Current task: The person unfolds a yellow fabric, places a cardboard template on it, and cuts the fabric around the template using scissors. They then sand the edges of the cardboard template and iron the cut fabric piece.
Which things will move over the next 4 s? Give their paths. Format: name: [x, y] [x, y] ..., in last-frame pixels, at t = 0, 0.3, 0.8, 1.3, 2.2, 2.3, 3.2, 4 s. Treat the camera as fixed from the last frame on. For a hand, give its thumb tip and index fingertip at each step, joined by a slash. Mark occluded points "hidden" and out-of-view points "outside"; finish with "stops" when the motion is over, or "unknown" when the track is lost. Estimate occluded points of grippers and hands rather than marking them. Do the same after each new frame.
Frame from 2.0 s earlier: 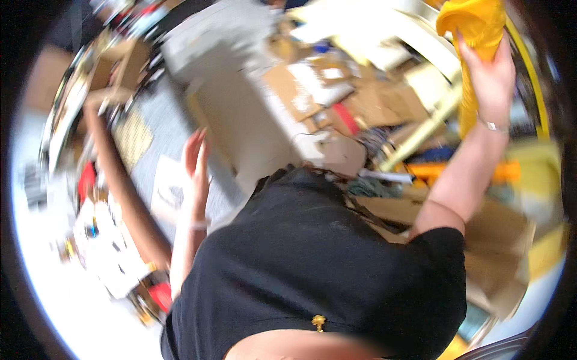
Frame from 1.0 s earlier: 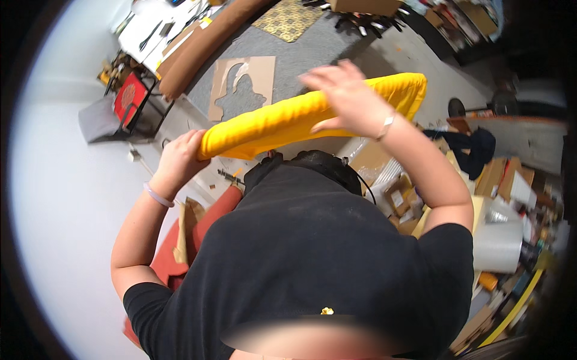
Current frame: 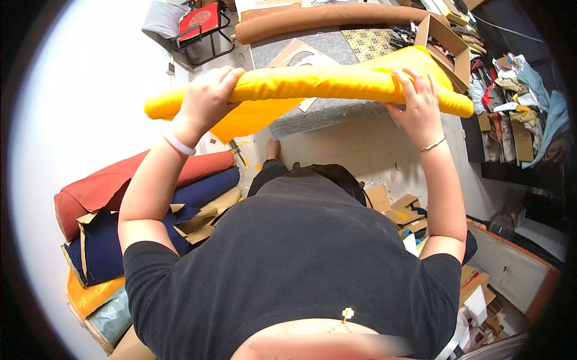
yellow fabric roll: [316, 85] [324, 111] [324, 131] [337, 159] [311, 79] [306, 74] [306, 86] [305, 83]
left hand: [237, 97]/[243, 73] [241, 125]/[248, 95] [240, 139]/[245, 119] [257, 190]/[265, 171] [257, 86]/[259, 76] [254, 81]/[255, 71] [256, 114]/[257, 122] [259, 114]/[256, 120]
right hand: [394, 103]/[396, 71] [396, 128]/[394, 113] [404, 142]/[402, 122] [400, 159]/[395, 145] [354, 58]/[349, 53] [350, 52]/[343, 48] [385, 107]/[391, 112] [353, 92]/[353, 98]

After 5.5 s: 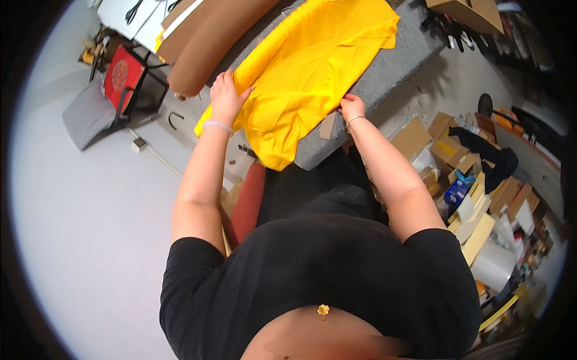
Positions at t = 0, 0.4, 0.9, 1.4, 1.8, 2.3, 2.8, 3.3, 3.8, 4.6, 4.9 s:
yellow fabric roll: [298, 76] [303, 60] [303, 52] [307, 36] [322, 30] [329, 57] [317, 56] [302, 67] [316, 44] [354, 25] [358, 17]
cardboard template with cut-out: [328, 124] [324, 124] [357, 117] [432, 172] [465, 150] [508, 118] [517, 69] [399, 41] [331, 86] stops
left hand: [249, 87]/[233, 74] [246, 77]/[235, 68] [254, 53]/[242, 38] [369, 33]/[371, 16] [399, 40]/[393, 40] [420, 52]/[418, 46] [276, 136]/[266, 154] [286, 149]/[283, 153] [252, 141]/[236, 138] [302, 9]/outside [301, 5]/outside
right hand: [338, 96]/[340, 95] [333, 99]/[332, 98] [385, 132]/[385, 129] [453, 216]/[455, 212] [472, 180]/[472, 172] [506, 137]/[505, 128] [507, 91]/[502, 76] [454, 67]/[446, 57] [383, 65]/[385, 63] [422, 46]/[422, 48] [434, 45]/[433, 47]

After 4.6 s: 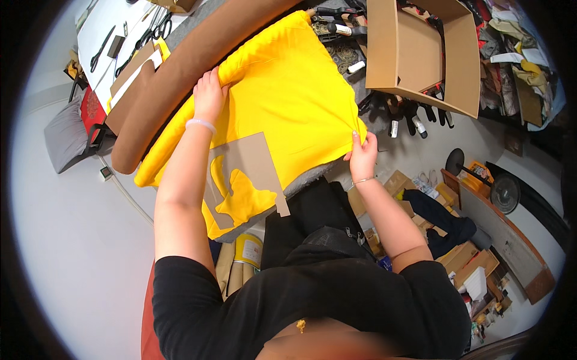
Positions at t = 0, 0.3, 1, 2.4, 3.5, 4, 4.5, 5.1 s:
yellow fabric roll: [270, 112] [270, 107] [258, 118] [252, 131] [265, 131] stops
cardboard template with cut-out: [242, 178] [242, 178] [242, 178] [251, 166] [220, 167] [218, 183] [220, 184] [217, 180]
left hand: [225, 87]/[216, 68] [220, 86]/[212, 66] [223, 100]/[206, 88] [228, 220]/[229, 222] [213, 222]/[204, 218] [215, 222]/[211, 217] [219, 221]/[215, 216] [222, 221]/[217, 216]
right hand: [355, 132]/[357, 133] [368, 134]/[369, 135] [380, 128]/[389, 129] [313, 139]/[311, 134] [248, 134]/[254, 128] [265, 155]/[269, 150] [267, 157]/[271, 153] [272, 158]/[275, 153]

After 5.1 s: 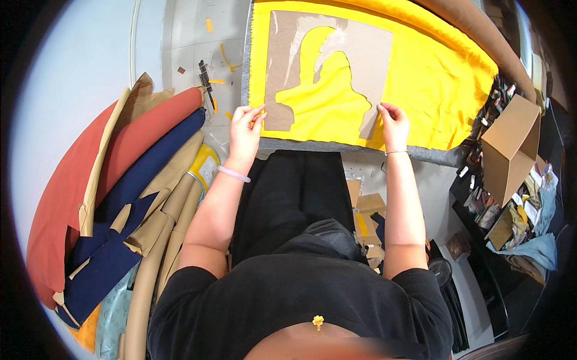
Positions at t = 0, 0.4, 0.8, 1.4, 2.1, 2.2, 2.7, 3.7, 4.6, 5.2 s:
large black scissors: hidden hidden hidden hidden outside outside outside outside [364, 192] [361, 180]
left hand: [264, 117]/[265, 106] [263, 117]/[263, 107] [263, 116]/[263, 106] [262, 118]/[263, 107] [252, 103]/[248, 94] [241, 76]/[235, 67] [235, 47]/[236, 53] [236, 39]/[238, 48] [233, 118]/[227, 113] [233, 121]/[229, 116]
right hand: [379, 106]/[381, 106] [379, 106]/[381, 105] [379, 105]/[381, 104] [378, 107]/[380, 106] [393, 105]/[393, 106] [408, 94]/[407, 95] outside outside [354, 211]/[354, 209] [351, 196]/[350, 195]

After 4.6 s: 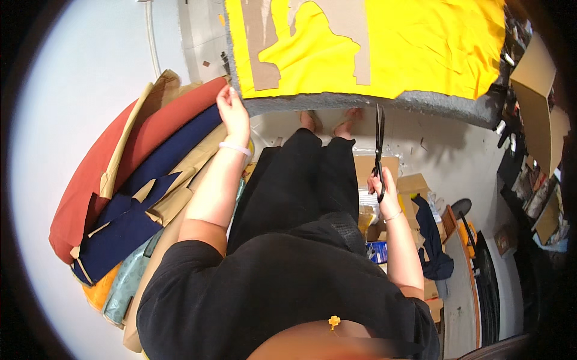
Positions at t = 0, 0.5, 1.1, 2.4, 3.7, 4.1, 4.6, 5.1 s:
large black scissors: [380, 153] [374, 139] [373, 139] [377, 127] [375, 127] [377, 120] [377, 119] [378, 110]
left hand: [232, 89]/[228, 86] [232, 91]/[230, 88] [227, 91]/[228, 87] [228, 94]/[228, 87] [216, 83]/[224, 77] stops
right hand: [371, 177]/[372, 176] [366, 159]/[366, 159] [363, 163]/[366, 162] [366, 147]/[369, 149] [362, 147]/[369, 150] [364, 141]/[370, 144] [364, 141]/[371, 144] [365, 131]/[371, 136]

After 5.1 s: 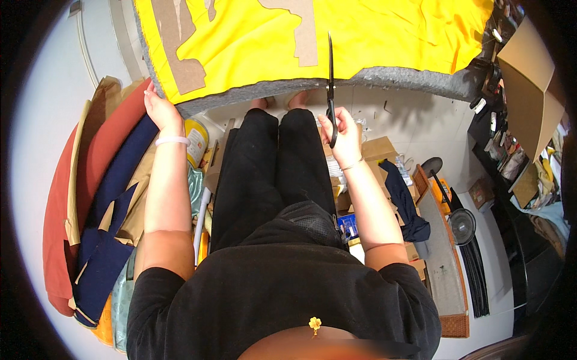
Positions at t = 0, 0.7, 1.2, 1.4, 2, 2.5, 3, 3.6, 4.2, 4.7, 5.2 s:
large black scissors: [331, 92] [327, 78] [328, 77] [328, 75] [330, 63] [332, 56] [332, 49] [332, 29] [329, 8] outside hidden
left hand: [145, 92]/[155, 81] [181, 158]/[185, 156] [198, 142]/[199, 141] [190, 143]/[192, 143] [191, 144]/[192, 144] [192, 145]/[192, 146] [194, 143]/[194, 145] [195, 147]/[196, 147] [194, 143]/[195, 144] [135, 141]/[137, 139] outside
right hand: [317, 117]/[326, 121] [315, 103]/[325, 107] [313, 105]/[325, 109] [312, 103]/[324, 106] [313, 89]/[322, 93] [316, 81]/[322, 84] [315, 75]/[327, 81] [317, 52]/[325, 60] [317, 29]/[323, 40] [313, 18]/[322, 30] unknown

